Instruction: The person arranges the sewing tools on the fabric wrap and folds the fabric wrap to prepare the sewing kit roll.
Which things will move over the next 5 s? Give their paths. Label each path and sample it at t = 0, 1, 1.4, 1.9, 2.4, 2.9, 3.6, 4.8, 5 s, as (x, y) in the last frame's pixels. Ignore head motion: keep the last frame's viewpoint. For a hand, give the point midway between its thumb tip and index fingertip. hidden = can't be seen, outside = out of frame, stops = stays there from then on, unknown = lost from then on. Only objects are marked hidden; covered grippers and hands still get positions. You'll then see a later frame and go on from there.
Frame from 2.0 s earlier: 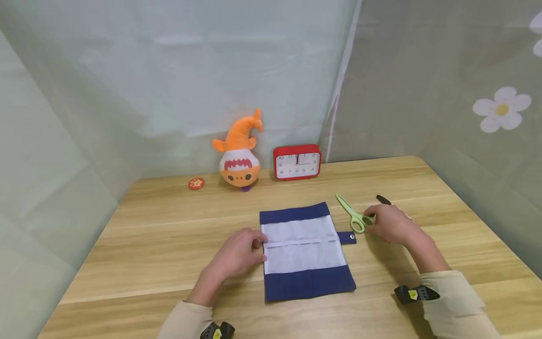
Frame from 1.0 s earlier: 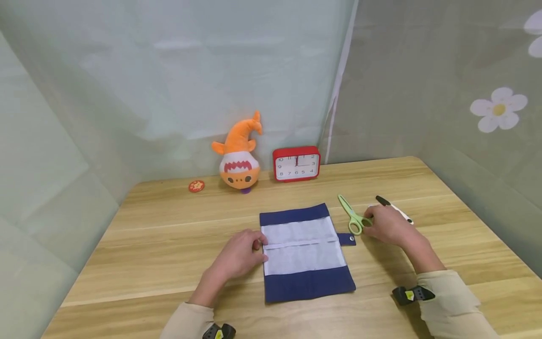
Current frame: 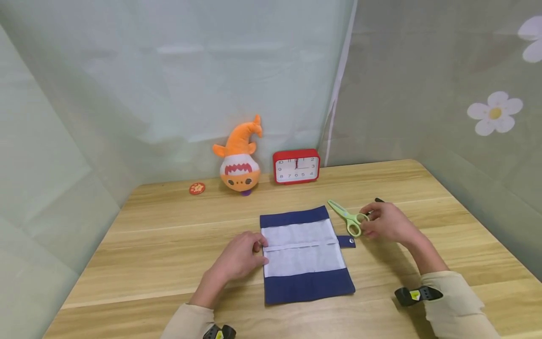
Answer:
light green scissors: (348, 218) (344, 208) (328, 204) (313, 213) (305, 225) (300, 229) (299, 230) (289, 232) (289, 231)
right hand: (353, 222) (353, 210) (339, 207) (324, 210) (314, 214) (309, 216) (303, 214) (292, 210) (298, 218)

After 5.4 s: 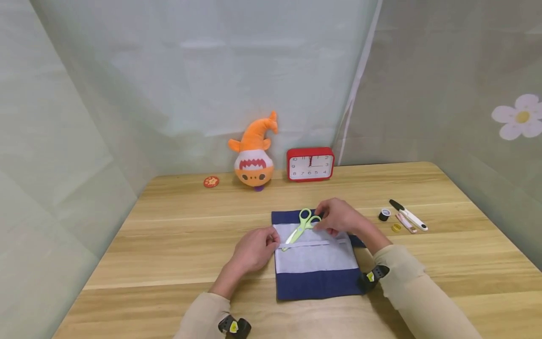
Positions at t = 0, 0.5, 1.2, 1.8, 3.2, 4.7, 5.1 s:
light green scissors: (302, 228) (299, 229) (289, 230) (287, 232) (290, 246) stops
black thread spool: (384, 215) (384, 215) (384, 215) (384, 215) (384, 215) (382, 213) (343, 206)
left hand: (268, 246) (268, 246) (267, 246) (267, 246) (268, 246) (286, 247) (286, 247)
right hand: (306, 223) (301, 224) (290, 218) (284, 216) (292, 213) (372, 210) (336, 204)

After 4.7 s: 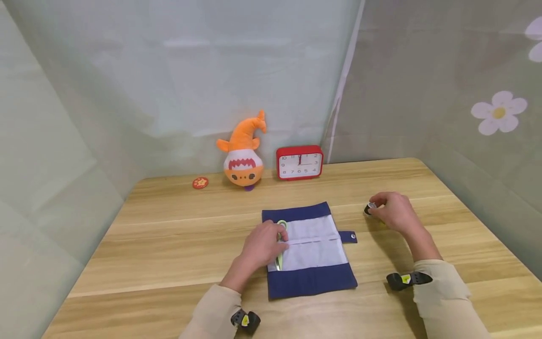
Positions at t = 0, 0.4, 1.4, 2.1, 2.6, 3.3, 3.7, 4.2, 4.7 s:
black thread spool: (370, 208) (332, 202) (295, 229) (294, 232) stops
right hand: (360, 206) (325, 201) (288, 227) (285, 231) (283, 232) (283, 231) (283, 237) stops

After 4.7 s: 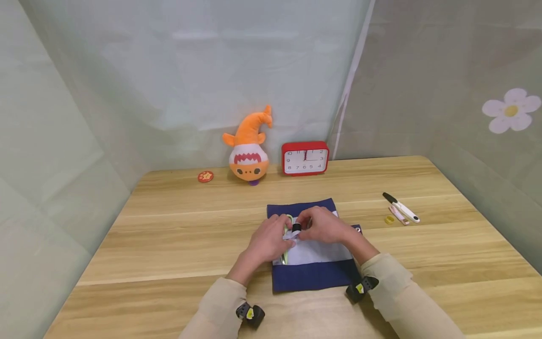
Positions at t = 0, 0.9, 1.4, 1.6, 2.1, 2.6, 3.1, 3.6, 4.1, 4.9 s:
white thread snips with black cap: (401, 206) (401, 206) (401, 206) (401, 206) (401, 206) (401, 206) (401, 207) (401, 206) (399, 203) (370, 194)
left hand: (283, 238) (283, 239) (284, 240) (284, 241) (285, 241) (290, 237) (295, 236) stops
right hand: (288, 234) (289, 238) (291, 239) (290, 239) (294, 230) (370, 201) (403, 210) (405, 218) (404, 211) (376, 188)

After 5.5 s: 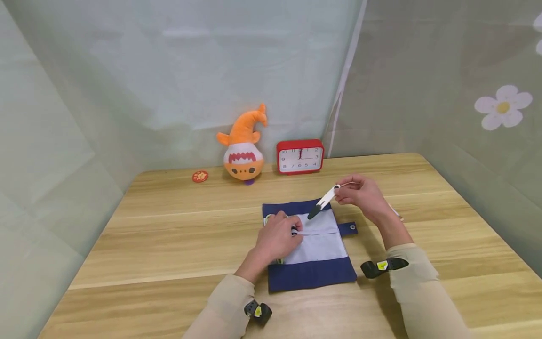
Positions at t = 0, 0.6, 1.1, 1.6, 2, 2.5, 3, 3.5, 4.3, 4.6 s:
white thread snips with black cap: (324, 202) (314, 211) (308, 217) (305, 221) (303, 227) (303, 230) (304, 234) (304, 236) stops
right hand: (328, 189) (312, 196) (303, 201) (297, 205) (291, 210) (290, 214) (291, 217) (291, 219) (373, 198) (389, 206)

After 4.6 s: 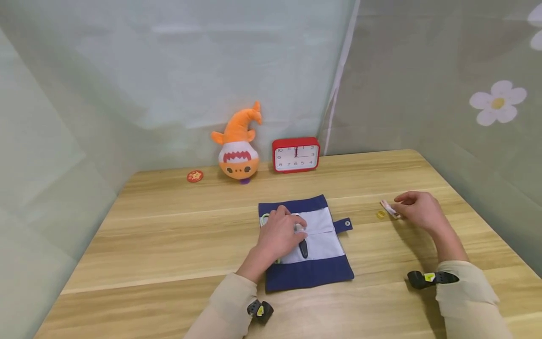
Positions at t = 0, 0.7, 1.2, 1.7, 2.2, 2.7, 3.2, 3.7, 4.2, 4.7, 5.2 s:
small pink sewing tool: (390, 209) (389, 209) (390, 204) (343, 200) (319, 215) (316, 220) (313, 220) (312, 222) (311, 230) (311, 235) (311, 236)
right hand: (386, 203) (387, 214) (385, 209) (342, 200) (313, 208) (309, 212) (307, 210) (305, 211) (302, 220) (303, 224) (306, 213)

